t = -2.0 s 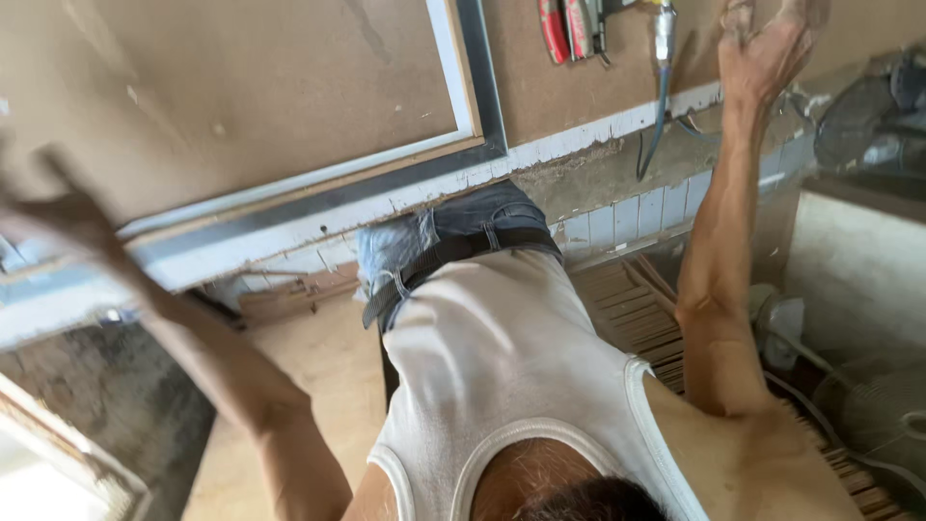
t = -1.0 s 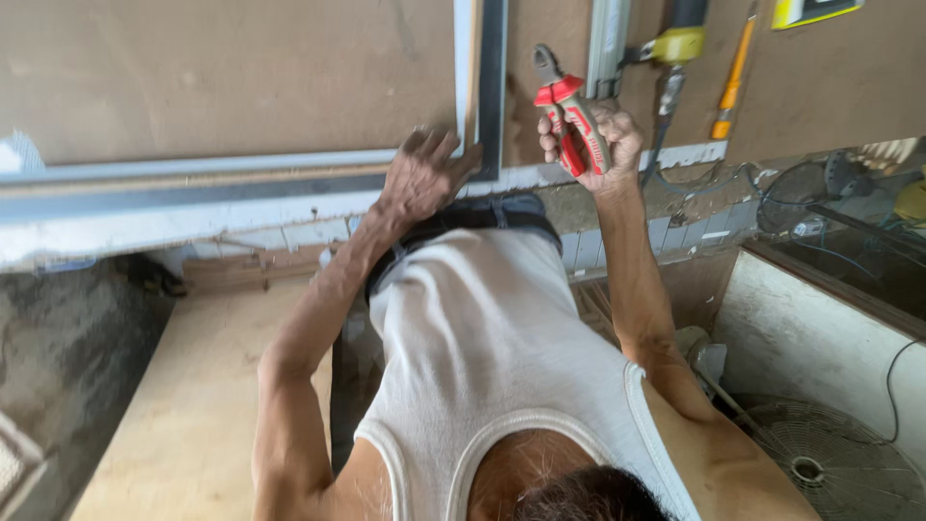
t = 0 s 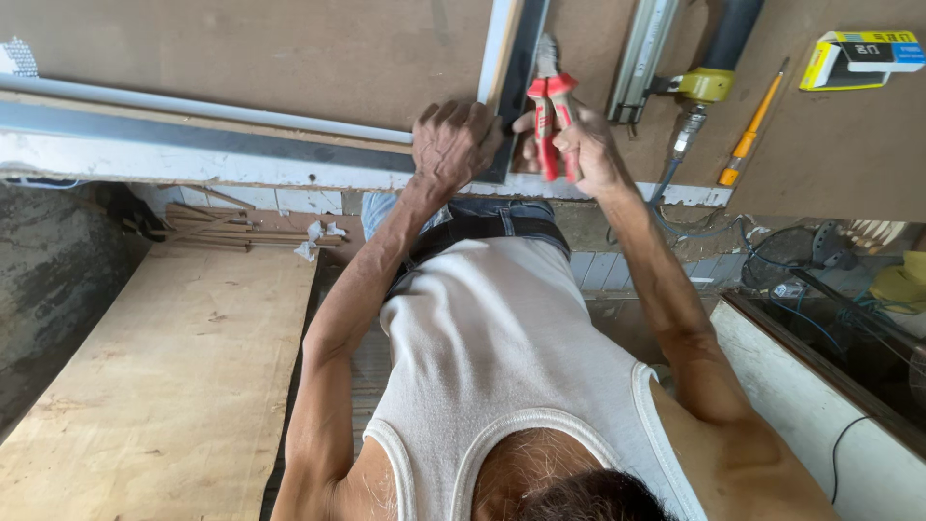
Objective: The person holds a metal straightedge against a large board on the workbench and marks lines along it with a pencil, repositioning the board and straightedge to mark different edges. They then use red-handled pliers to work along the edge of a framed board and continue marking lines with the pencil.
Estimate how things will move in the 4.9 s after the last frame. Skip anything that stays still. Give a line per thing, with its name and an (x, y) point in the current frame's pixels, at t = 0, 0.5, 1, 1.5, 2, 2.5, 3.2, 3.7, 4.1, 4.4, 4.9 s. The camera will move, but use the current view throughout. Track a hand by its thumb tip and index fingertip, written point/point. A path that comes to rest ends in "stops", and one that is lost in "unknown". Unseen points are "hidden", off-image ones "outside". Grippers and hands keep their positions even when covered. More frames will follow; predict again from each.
red-handled pliers: (551, 101) (556, 118) (550, 106) (557, 106) (556, 108) (591, 124) outside outside outside (581, 2) outside
yellow pneumatic nail gun: (716, 41) (716, 41) (716, 41) (716, 41) (716, 41) (716, 41) (737, 29) (840, 26) stops
orange screwdriver: (754, 127) (754, 127) (754, 127) (754, 127) (754, 127) (754, 127) (754, 127) (832, 124) stops
left hand: (498, 123)/(478, 128) (505, 130)/(497, 117) (506, 131)/(497, 117) (506, 129)/(498, 120) (509, 130)/(500, 120) (552, 115)/(550, 101) (562, 121)/(564, 117) (538, 118)/(537, 111) (527, 90)/(521, 72) (530, 86)/(522, 74) (535, 84)/(525, 72)
right hand: (560, 146)/(532, 100) (585, 141)/(566, 119) (571, 118)/(577, 110) (590, 117)/(589, 111) (591, 137)/(577, 138) (620, 165)/(597, 152) (608, 64)/(619, 1) (686, 40)/(683, 0) (624, 8)/(625, 9) outside (644, 15)/(631, 25)

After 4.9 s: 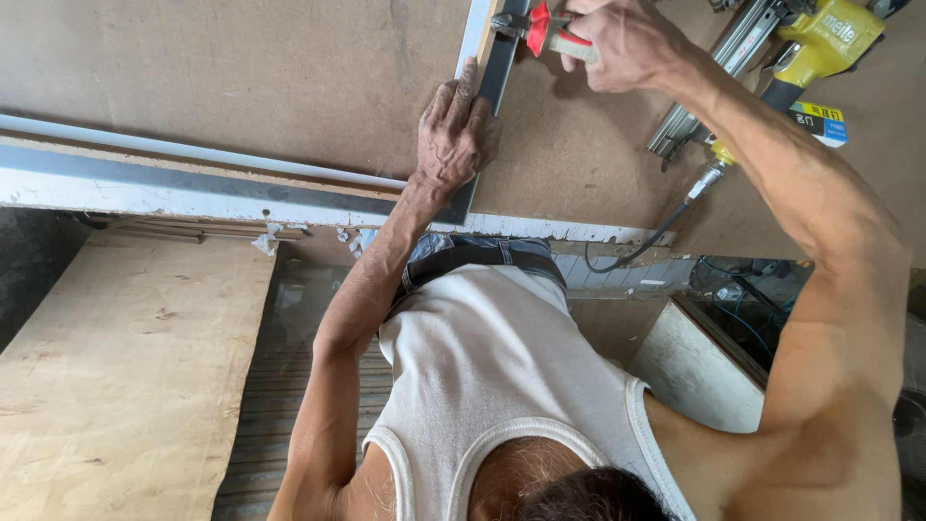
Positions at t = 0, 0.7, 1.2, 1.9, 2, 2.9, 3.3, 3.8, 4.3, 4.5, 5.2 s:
red-handled pliers: (544, 32) (613, 109) (636, 158) (548, 76) (531, 45) (578, 53) (527, 159) (427, 217) (447, 218) (444, 217) (593, 211)
left hand: (488, 117)/(478, 105) (529, 132)/(521, 122) (504, 136)/(485, 114) (442, 135)/(439, 139) (445, 139)/(439, 144) (449, 132)/(443, 137) (355, 181)/(344, 166) (361, 187)/(360, 173) (378, 189)/(379, 174) (378, 187)/(378, 173) (339, 199)/(328, 167)
right hand: (595, 60)/(583, 68) (625, 156)/(609, 141) (626, 203)/(627, 179) (565, 126)/(567, 99) (558, 88)/(559, 65) (569, 112)/(565, 99) (528, 217)/(512, 196) (426, 263)/(435, 235) (450, 251)/(453, 240) (433, 265)/(429, 249) (580, 230)/(584, 200)

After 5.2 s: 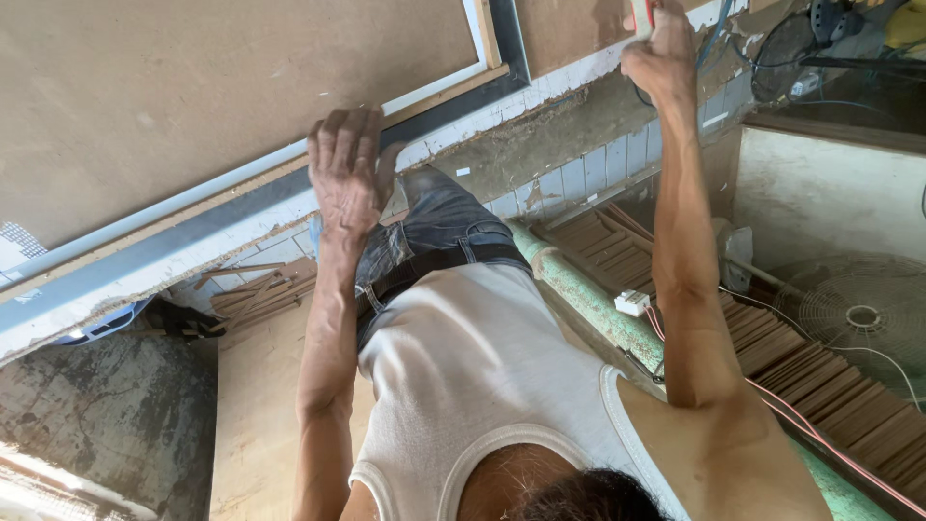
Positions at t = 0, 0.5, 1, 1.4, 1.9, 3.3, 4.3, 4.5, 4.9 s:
red-handled pliers: (642, 14) (413, 162) (363, 185) (329, 188) (336, 176) (632, 20) (186, 256) (177, 250) (202, 230)
left hand: (399, 140)/(375, 109) (278, 181)/(260, 162) (248, 198)/(223, 177) (236, 197)/(214, 179) (229, 196)/(209, 177) (223, 198)/(213, 182) (80, 258)/(52, 245) (84, 262)/(54, 247) (85, 253)/(55, 241)
right hand: (638, 45)/(626, 10) (441, 209)/(433, 175) (390, 224)/(372, 188) (354, 211)/(351, 191) (369, 197)/(351, 176) outside (233, 289)/(199, 259) (220, 274)/(199, 251) (248, 268)/(237, 253)

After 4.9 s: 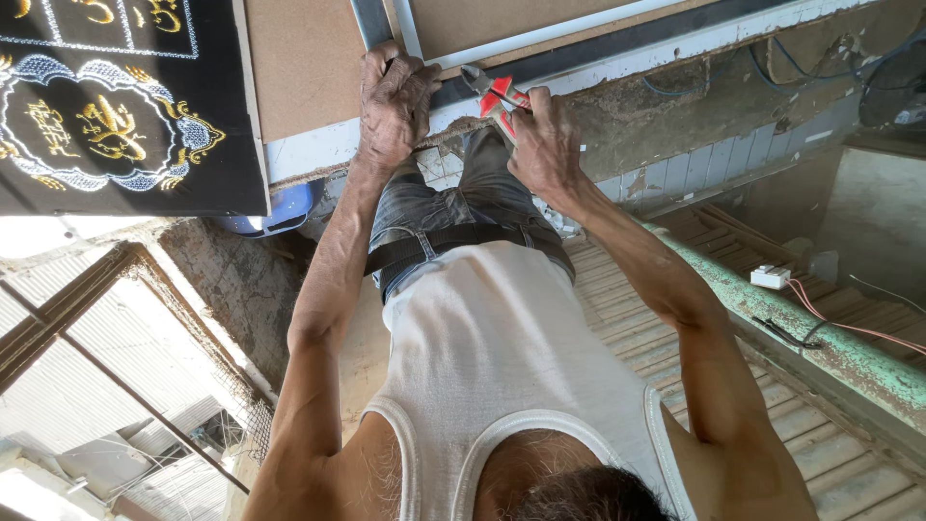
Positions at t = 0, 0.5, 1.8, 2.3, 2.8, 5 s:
red-handled pliers: (498, 98) (547, 61) outside outside outside outside
left hand: (436, 88)/(435, 66) (431, 86)/(433, 66) (408, 25)/(387, 17) outside (412, 5)/outside outside
right hand: (519, 143)/(523, 124) (547, 122)/(535, 105) outside outside outside outside

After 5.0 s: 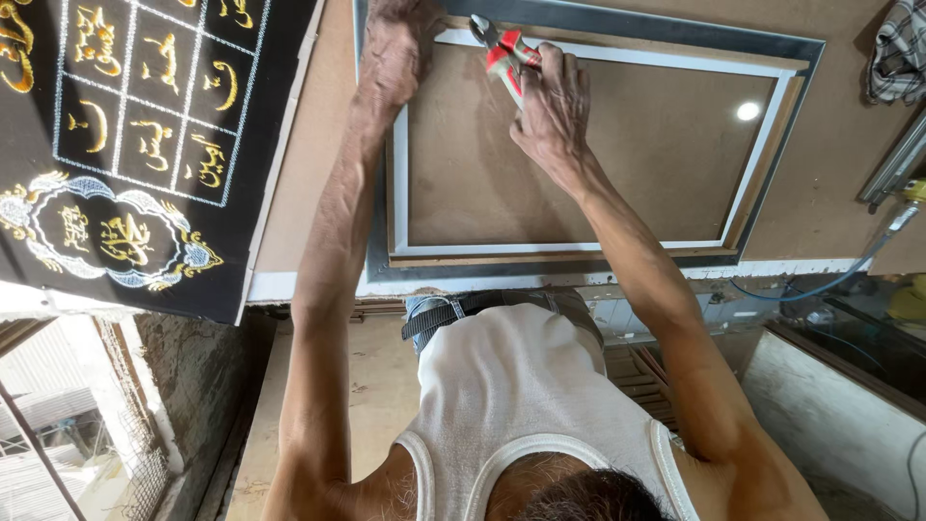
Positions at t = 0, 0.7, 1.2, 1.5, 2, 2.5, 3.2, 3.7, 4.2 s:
red-handled pliers: (506, 55) (510, 65) (520, 65) (518, 70) (513, 63) (789, 160) (702, 110) (645, 90) (636, 95)
left hand: (435, 36)/outside (445, 41)/(448, 18) (441, 43)/(451, 25) (439, 42)/(452, 24) (443, 41)/(452, 22) (435, 45)/(433, 31) (599, 54)/(605, 33) (606, 57)/(611, 46) unknown
right hand: (524, 118)/(527, 79) (531, 116)/(539, 91) (548, 106)/(553, 87) (540, 129)/(535, 111) (528, 124)/(521, 105) (739, 193)/(747, 162) (679, 162)/(683, 127) (646, 136)/(657, 112) (631, 148)/(634, 137)

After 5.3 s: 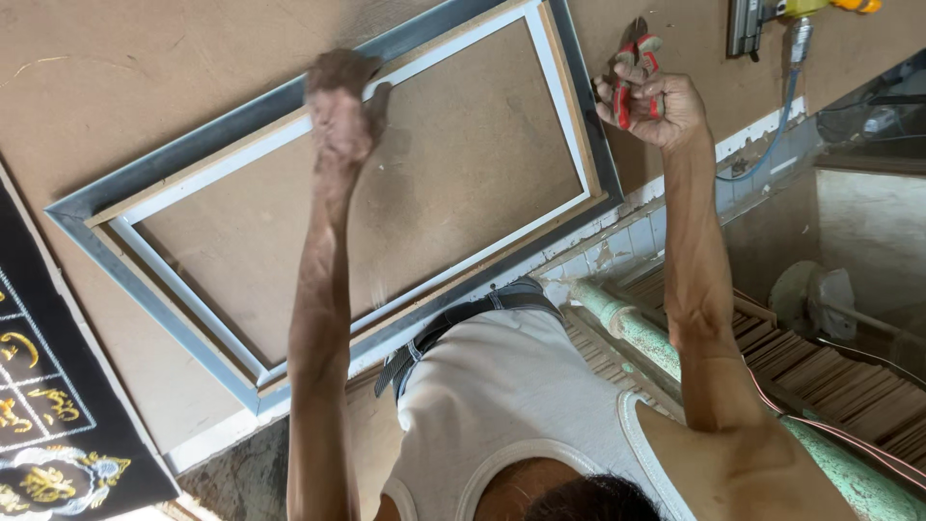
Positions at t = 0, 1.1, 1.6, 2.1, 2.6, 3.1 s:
red-handled pliers: (634, 67) (628, 49) (629, 68) stops
orange screwdriver: (854, 4) hidden hidden (819, 16) (667, 53) (594, 40)
right hand: (639, 92)/(619, 65) (617, 79)/(624, 49) (678, 84)/(698, 57) (809, 41)/(818, 20) (669, 43)/(660, 42) (596, 46)/(607, 35)

